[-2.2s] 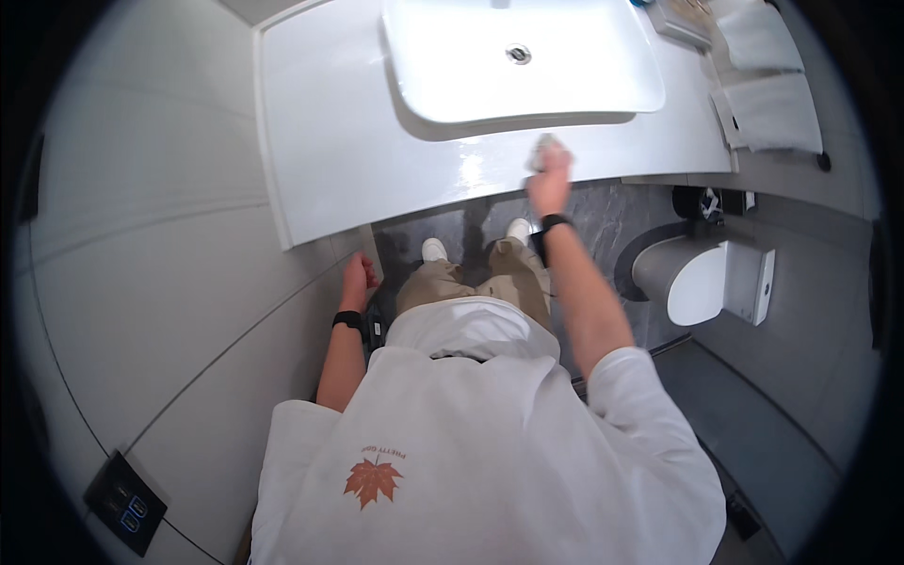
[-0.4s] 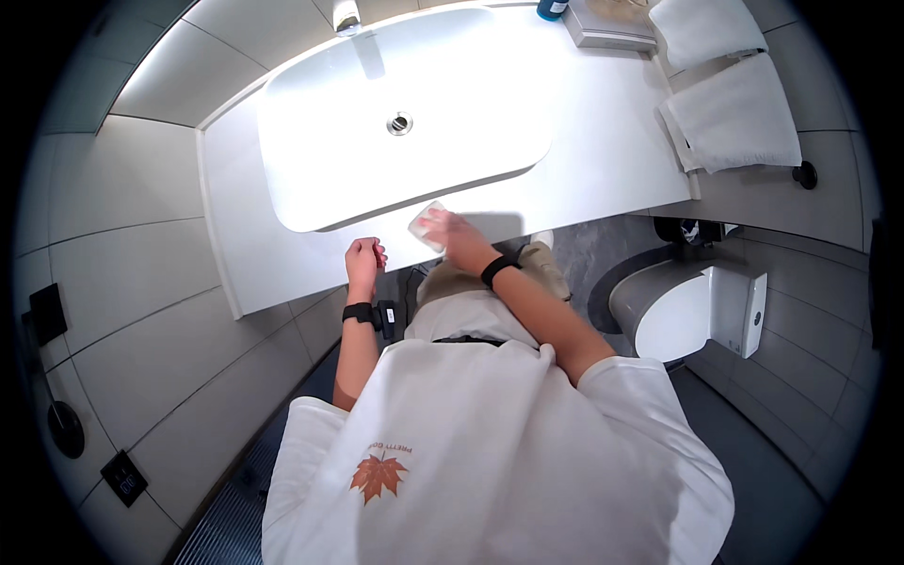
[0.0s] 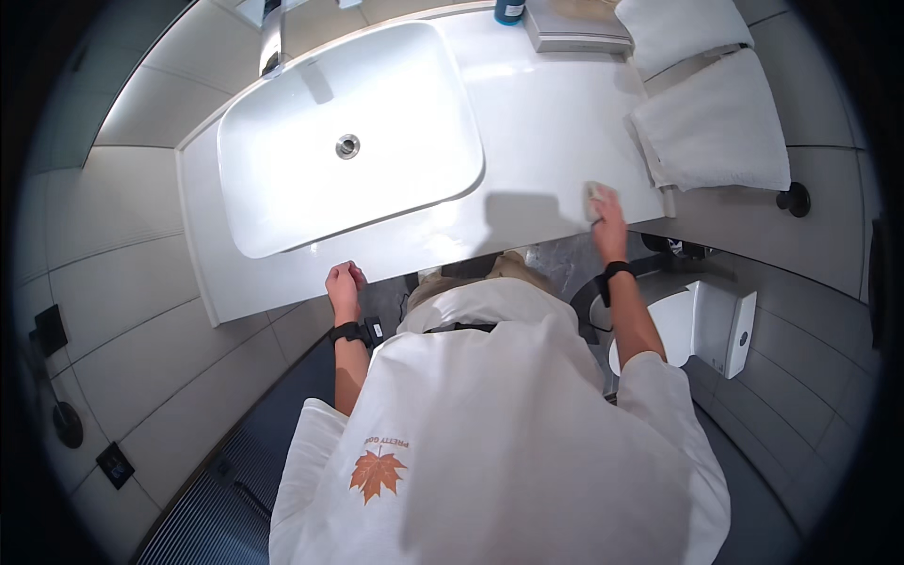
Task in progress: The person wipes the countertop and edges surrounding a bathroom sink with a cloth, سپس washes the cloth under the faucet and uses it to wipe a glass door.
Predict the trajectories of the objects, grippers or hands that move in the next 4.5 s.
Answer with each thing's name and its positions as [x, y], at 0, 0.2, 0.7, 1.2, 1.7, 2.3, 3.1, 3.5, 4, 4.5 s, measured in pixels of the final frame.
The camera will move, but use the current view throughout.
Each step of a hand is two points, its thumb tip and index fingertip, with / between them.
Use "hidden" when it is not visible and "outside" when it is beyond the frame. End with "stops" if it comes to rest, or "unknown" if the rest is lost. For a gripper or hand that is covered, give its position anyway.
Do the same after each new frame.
small beige cloth: [596, 202] [624, 197] [618, 196] [616, 194] [561, 182] [555, 170] [498, 209] [470, 212] [446, 219] [545, 197]
left hand: [345, 262]/[352, 264] [351, 262]/[357, 266] [348, 256]/[347, 267] [359, 256]/[357, 266] [357, 258]/[366, 268] [361, 254]/[369, 270] [361, 252]/[369, 268] [362, 253]/[369, 267] [363, 251]/[372, 266] [318, 350]/[327, 356]
right hand: [604, 219]/[591, 201] [630, 211]/[620, 196] [622, 212]/[614, 195] [611, 207]/[615, 186] [566, 201]/[551, 187] [551, 190]/[543, 168] [518, 225]/[496, 210] [486, 233]/[466, 214] [456, 243]/[436, 221] [549, 220]/[541, 196]

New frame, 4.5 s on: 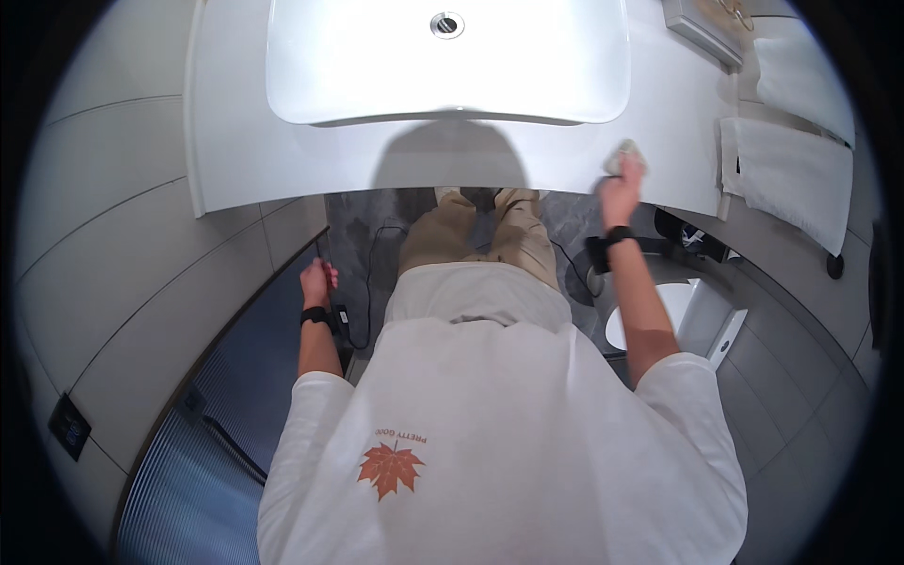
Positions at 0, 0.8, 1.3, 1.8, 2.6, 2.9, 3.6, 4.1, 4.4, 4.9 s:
small beige cloth: [624, 157] [671, 122] outside outside outside outside outside outside outside outside
left hand: [320, 255]/[330, 263] [350, 197]/[359, 208] [368, 165]/[376, 180] outside outside outside outside outside outside outside
right hand: [620, 179]/[621, 154] [677, 132]/[672, 117] outside outside outside outside outside outside outside outside

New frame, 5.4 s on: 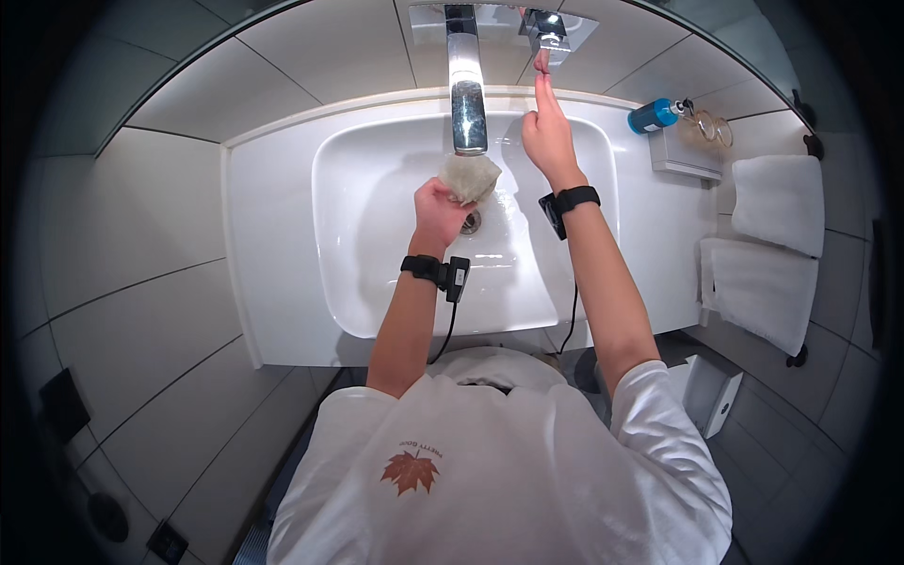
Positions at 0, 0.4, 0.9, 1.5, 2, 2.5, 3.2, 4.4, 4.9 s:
small beige cloth: [470, 177] [467, 220] [490, 241] [469, 270] [475, 246] [484, 274] [474, 307] [488, 285] [492, 321]
left hand: [450, 185]/[460, 166] [461, 189]/[468, 196] [483, 214]/[497, 232] [461, 259]/[482, 242] [475, 235]/[479, 232] [452, 278]/[485, 255] [457, 303]/[454, 298] [484, 307]/[476, 306] [478, 311]/[493, 302]
right hand: [533, 108]/[540, 79] [472, 223]/[468, 221] [485, 237]/[481, 236] [452, 283]/[451, 275] [463, 264]/[470, 267] [477, 288]/[476, 290] [475, 334]/[488, 324] [493, 291]/[499, 281] [476, 338]/[493, 338]

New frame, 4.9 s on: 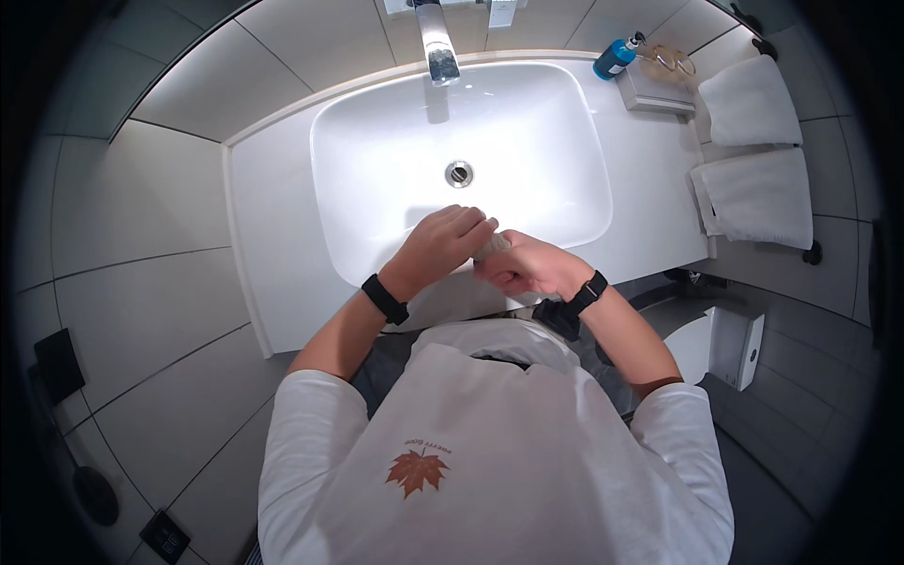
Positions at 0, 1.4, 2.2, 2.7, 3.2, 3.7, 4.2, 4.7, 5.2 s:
small beige cloth: [493, 247] [495, 219] [424, 204] [405, 200] [663, 336] [716, 372] [721, 407] [673, 471] [642, 501]
left hand: [478, 243]/[491, 228] [486, 263]/[482, 264] [432, 209]/[412, 230] [415, 213]/[395, 221] [655, 334]/[674, 323] [718, 374]/[721, 357] [733, 390]/[730, 387] [696, 456]/[677, 458] [659, 502]/[655, 499]
right hand: [479, 266]/[497, 262] [497, 234]/[503, 228] [509, 217]/[529, 174] [581, 255]/[579, 243] [664, 336]/[662, 316] [715, 386]/[715, 376] [726, 427]/[724, 420] [660, 489]/[666, 478] [625, 515]/[619, 513]

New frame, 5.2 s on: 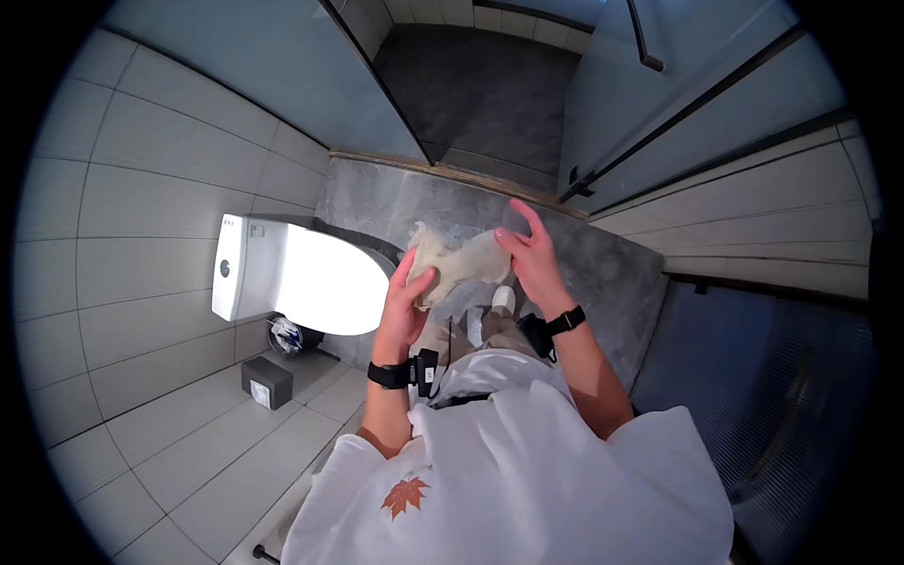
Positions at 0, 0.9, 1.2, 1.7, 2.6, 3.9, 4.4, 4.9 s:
small beige cloth: [459, 263] [510, 89] [485, 38] outside [339, 19] [266, 31] [326, 66] outside
left hand: [426, 261]/[430, 244] [479, 84]/[486, 73] [459, 23]/[462, 32] outside [342, 20]/[333, 28] [407, 22]/[390, 45] [374, 18]/[366, 39] [361, 19]/[354, 41]
right hand: [501, 233]/[504, 212] [541, 108]/[548, 100] [513, 18]/[507, 26] outside [343, 10]/[342, 19] [267, 33]/[271, 25] [336, 63]/[346, 64] outside

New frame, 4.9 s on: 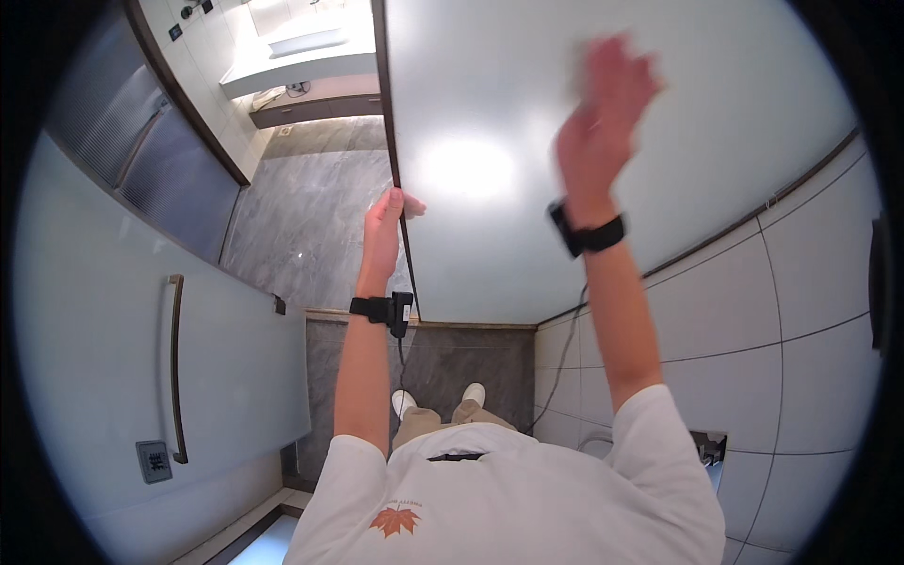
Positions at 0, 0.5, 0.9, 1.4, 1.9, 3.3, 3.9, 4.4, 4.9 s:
small beige cloth: [600, 71] [499, 114] [444, 211] [537, 197] [677, 90] [636, 119] [623, 189] [648, 198] [671, 195]
left hand: [396, 187]/[420, 205] [395, 190]/[420, 206] [381, 189]/[423, 193] [282, 425]/[191, 300] unknown
right hand: [593, 113]/[594, 59] [520, 136]/[476, 103] [433, 234]/[410, 215] [552, 220]/[537, 180] [681, 106]/[694, 66] [606, 149]/[611, 108] [613, 205]/[626, 181] [624, 214]/[649, 182] [652, 211]/[676, 180]

